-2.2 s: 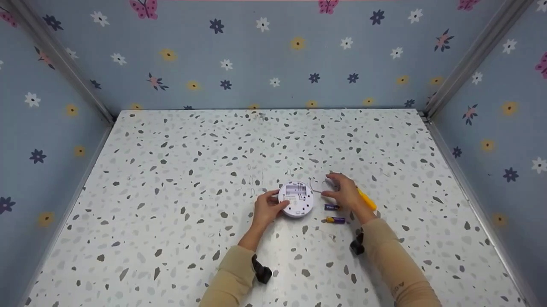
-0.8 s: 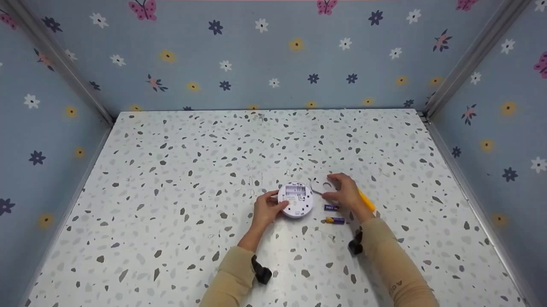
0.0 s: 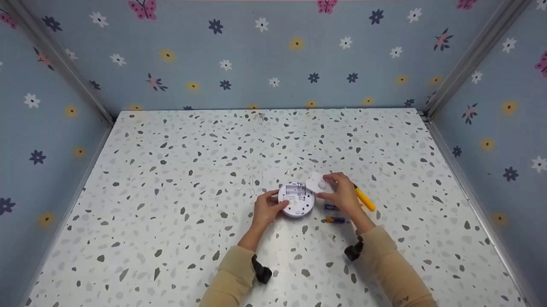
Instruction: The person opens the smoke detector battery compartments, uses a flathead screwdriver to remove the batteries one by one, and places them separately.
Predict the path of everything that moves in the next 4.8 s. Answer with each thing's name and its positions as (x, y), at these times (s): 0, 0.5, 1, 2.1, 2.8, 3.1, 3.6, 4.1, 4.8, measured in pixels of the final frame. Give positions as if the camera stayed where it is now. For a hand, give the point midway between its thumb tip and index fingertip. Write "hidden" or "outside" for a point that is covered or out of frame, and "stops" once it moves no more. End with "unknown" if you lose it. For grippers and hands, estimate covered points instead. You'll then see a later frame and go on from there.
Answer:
round white smoke detector cover plate: (319, 183) (312, 186) (304, 190) (299, 194) stops
right hand: (314, 182) (307, 186) (299, 189) (296, 190) (299, 190) (299, 188) (301, 188) (307, 187) (310, 197)

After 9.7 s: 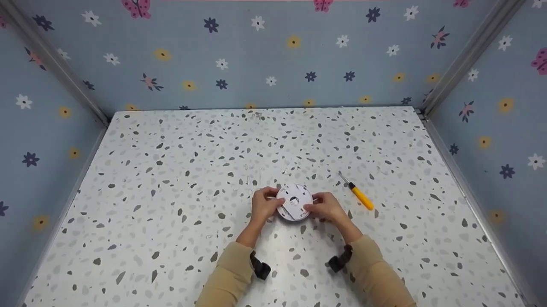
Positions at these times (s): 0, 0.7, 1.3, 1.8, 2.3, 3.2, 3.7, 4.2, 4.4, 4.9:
right hand: (302, 198) (302, 199) (299, 194) (300, 188) stops

